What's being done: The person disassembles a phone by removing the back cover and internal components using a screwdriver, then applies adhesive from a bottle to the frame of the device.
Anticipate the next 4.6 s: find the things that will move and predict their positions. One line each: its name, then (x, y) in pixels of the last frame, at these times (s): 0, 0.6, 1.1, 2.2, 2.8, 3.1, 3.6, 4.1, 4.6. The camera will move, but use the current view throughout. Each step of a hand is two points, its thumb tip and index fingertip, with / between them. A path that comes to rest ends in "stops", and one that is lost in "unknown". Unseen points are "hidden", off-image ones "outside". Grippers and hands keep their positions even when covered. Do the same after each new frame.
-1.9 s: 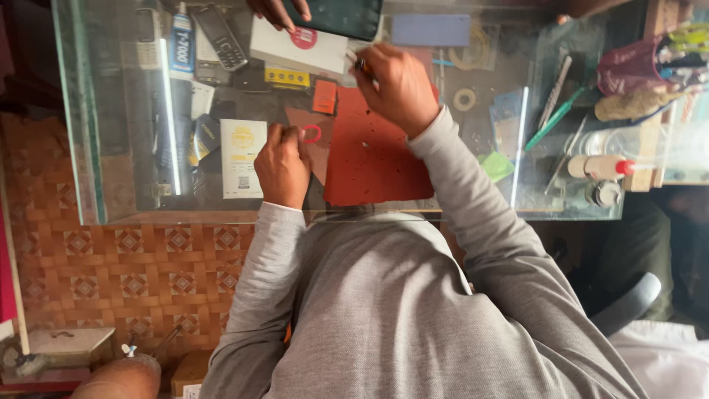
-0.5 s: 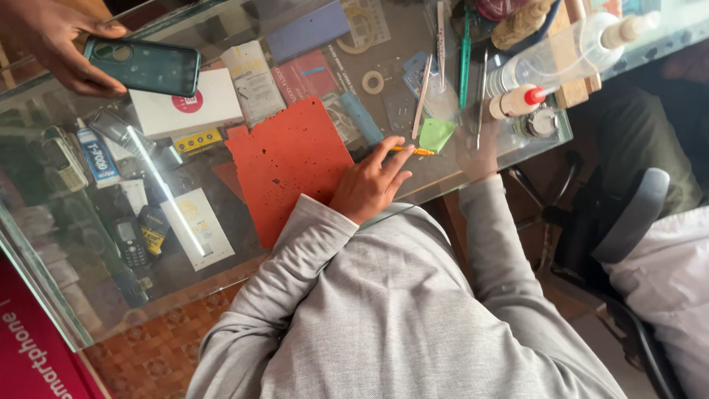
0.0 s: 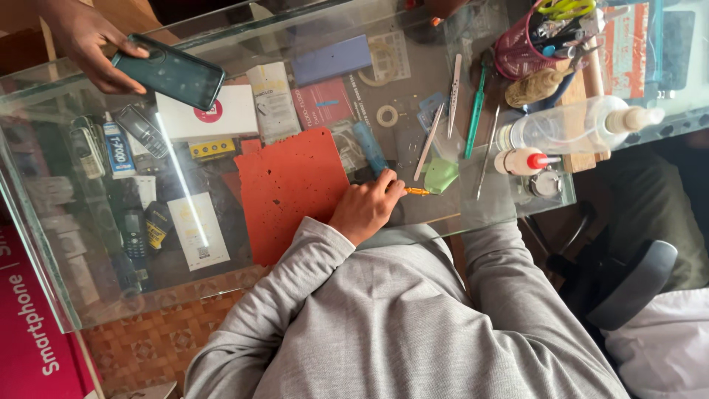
orange screwdriver: (412, 191) (404, 157) (395, 127) (386, 140) (418, 128) (396, 130) (394, 128) (390, 125) (403, 130)
flat steel tweezers: (454, 94) (454, 94) (450, 80) hidden hidden hidden hidden hidden hidden
pointed steel tweezers: (429, 142) (429, 142) (429, 142) (429, 142) (418, 133) (411, 129) (411, 137) hidden hidden
left hand: (405, 194)/(394, 190) (398, 173)/(391, 171) (396, 150)/(392, 142) (388, 154)/(388, 150) (416, 145)/(406, 141) (410, 145)/(403, 152) (408, 141)/(404, 149) (399, 127)/(412, 132) (407, 146)/(418, 134)
right hand: (447, 113)/(465, 83) (434, 267)/(429, 250) (441, 114)/(452, 112) (527, 61)/(539, 58) (470, 118)/(481, 123) (549, 93)/(558, 100) (553, 71)/(570, 56) (473, 124)/(474, 128) (513, 68)/(548, 32)

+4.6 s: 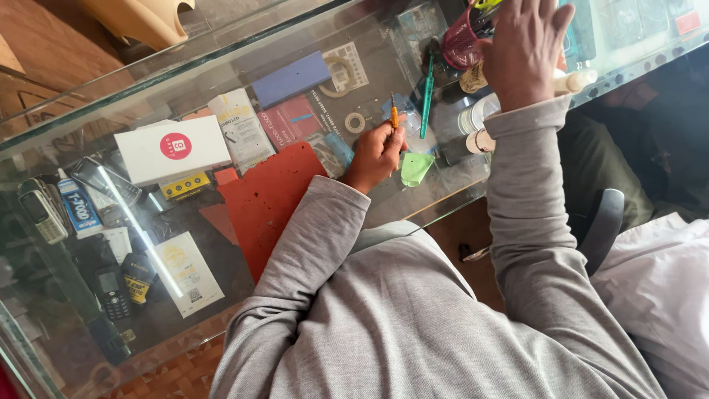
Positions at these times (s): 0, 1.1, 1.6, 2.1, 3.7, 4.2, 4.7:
orange screwdriver: (394, 117) (384, 142) (402, 141) (402, 141) hidden hidden hidden
left hand: (401, 131)/(407, 121) (387, 148)/(393, 133) (386, 131)/(369, 92) (324, 51)/(329, 3) (270, 132)/(277, 130) (262, 138)/(272, 137) (260, 137)/(269, 137)
right hand: (483, 40)/(508, 2) (501, 38)/(503, 32) (433, 114)/(441, 98) (277, 249)/(244, 245) unknown

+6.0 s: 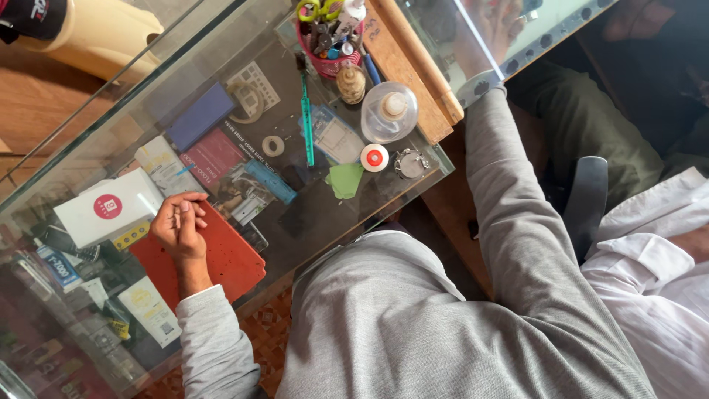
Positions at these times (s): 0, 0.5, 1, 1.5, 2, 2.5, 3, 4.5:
thin metal pry tool: hidden hidden hidden hidden hidden hidden (392, 35) (258, 345)
dark Oppo smartphone: hidden hidden hidden (564, 173) (258, 275) (192, 300) (202, 311) (170, 380)
left hand: (185, 201)/(197, 198) (186, 203)/(201, 201) (189, 201)/(205, 199) (183, 209)/(203, 208) (266, 263)/(222, 225) (189, 281)/(155, 258) (190, 298)/(160, 268) (184, 375)/(160, 361)
right hand: (463, 24)/outside (449, 29)/(455, 3) (483, 40)/(482, 44) (557, 201)/(545, 201) (302, 292)/(293, 273) (323, 140)/(327, 128) (374, 21)/(379, 19) (231, 337)/(230, 332)

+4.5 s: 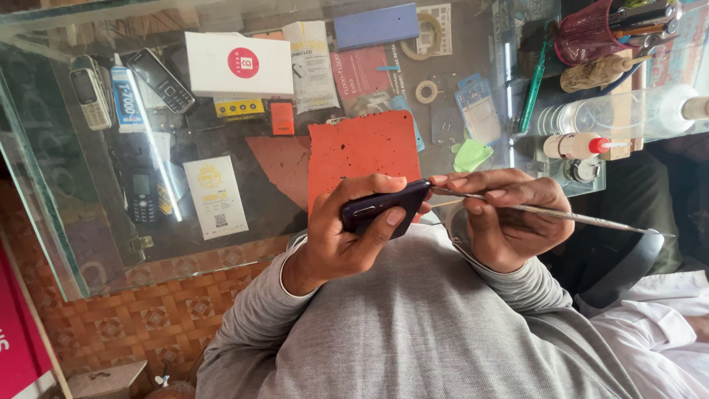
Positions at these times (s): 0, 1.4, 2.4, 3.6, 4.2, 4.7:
thin metal pry tool: (548, 212) (560, 221) (523, 159) (471, 112) (493, 106) (493, 106)
dark Oppo smartphone: (385, 207) (393, 216) (383, 218) (354, 175) (383, 176) (351, 154)
left hand: (396, 210)/(397, 183) (410, 220)/(401, 197) (383, 197)/(386, 161) (262, 137)/(332, 104) (415, 162)/(425, 162) (348, 158)/(330, 81)
right hand: (480, 197)/(500, 190) (472, 193)/(488, 193) (470, 176)/(479, 173) (460, 141)/(476, 155) (424, 224)/(435, 178) (388, 193)/(387, 165)

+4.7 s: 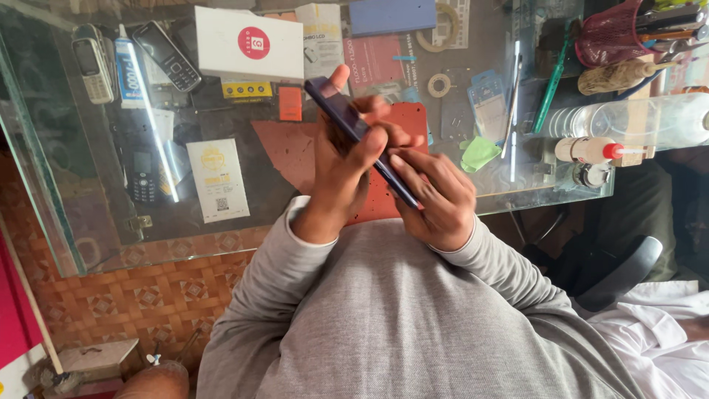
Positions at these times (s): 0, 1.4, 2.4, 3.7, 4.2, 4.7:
dark Oppo smartphone: (363, 142) (377, 132) (404, 156) (400, 162) (410, 188) (402, 189)
left hand: (363, 145)/(344, 65) (409, 128)/(352, 70) (437, 178)/(380, 95) (421, 187)/(378, 101) (424, 217)/(422, 134) (425, 204)/(439, 140)
right hand: (398, 185)/(400, 155) (411, 165)/(405, 159) (456, 151)/(441, 140) (448, 162)/(426, 144) (444, 175)/(427, 156) (451, 176)/(441, 171)

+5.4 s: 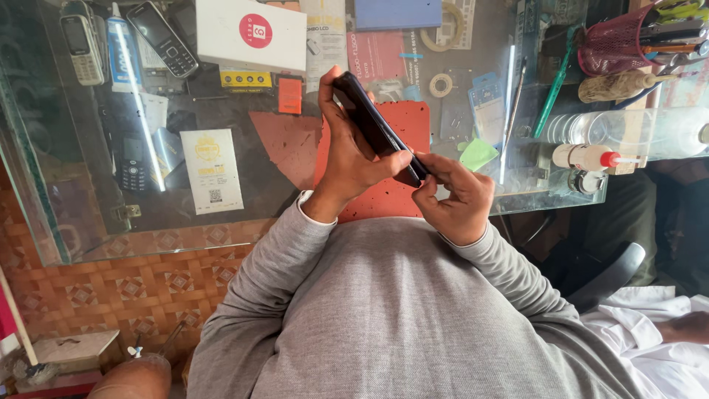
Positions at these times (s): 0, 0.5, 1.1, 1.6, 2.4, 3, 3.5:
dark Oppo smartphone: (379, 129) (386, 141) (394, 154) (408, 170) (360, 158) (225, 177) (354, 148)
dark phone back cover: hidden hidden hidden hidden (410, 152) (306, 105) (269, 112)
left hand: (404, 152)/(337, 71) (412, 173)/(361, 81) (408, 198)/(374, 136) (412, 214)/(389, 156) (342, 159)/(376, 141) (205, 170)/(229, 144) (338, 150)/(333, 132)
right hand: (427, 176)/(422, 154) (412, 146)/(404, 121) (426, 135)/(412, 118) (442, 140)/(423, 133) (422, 117)/(417, 79) (326, 84)/(336, 48) (430, 140)/(448, 113)

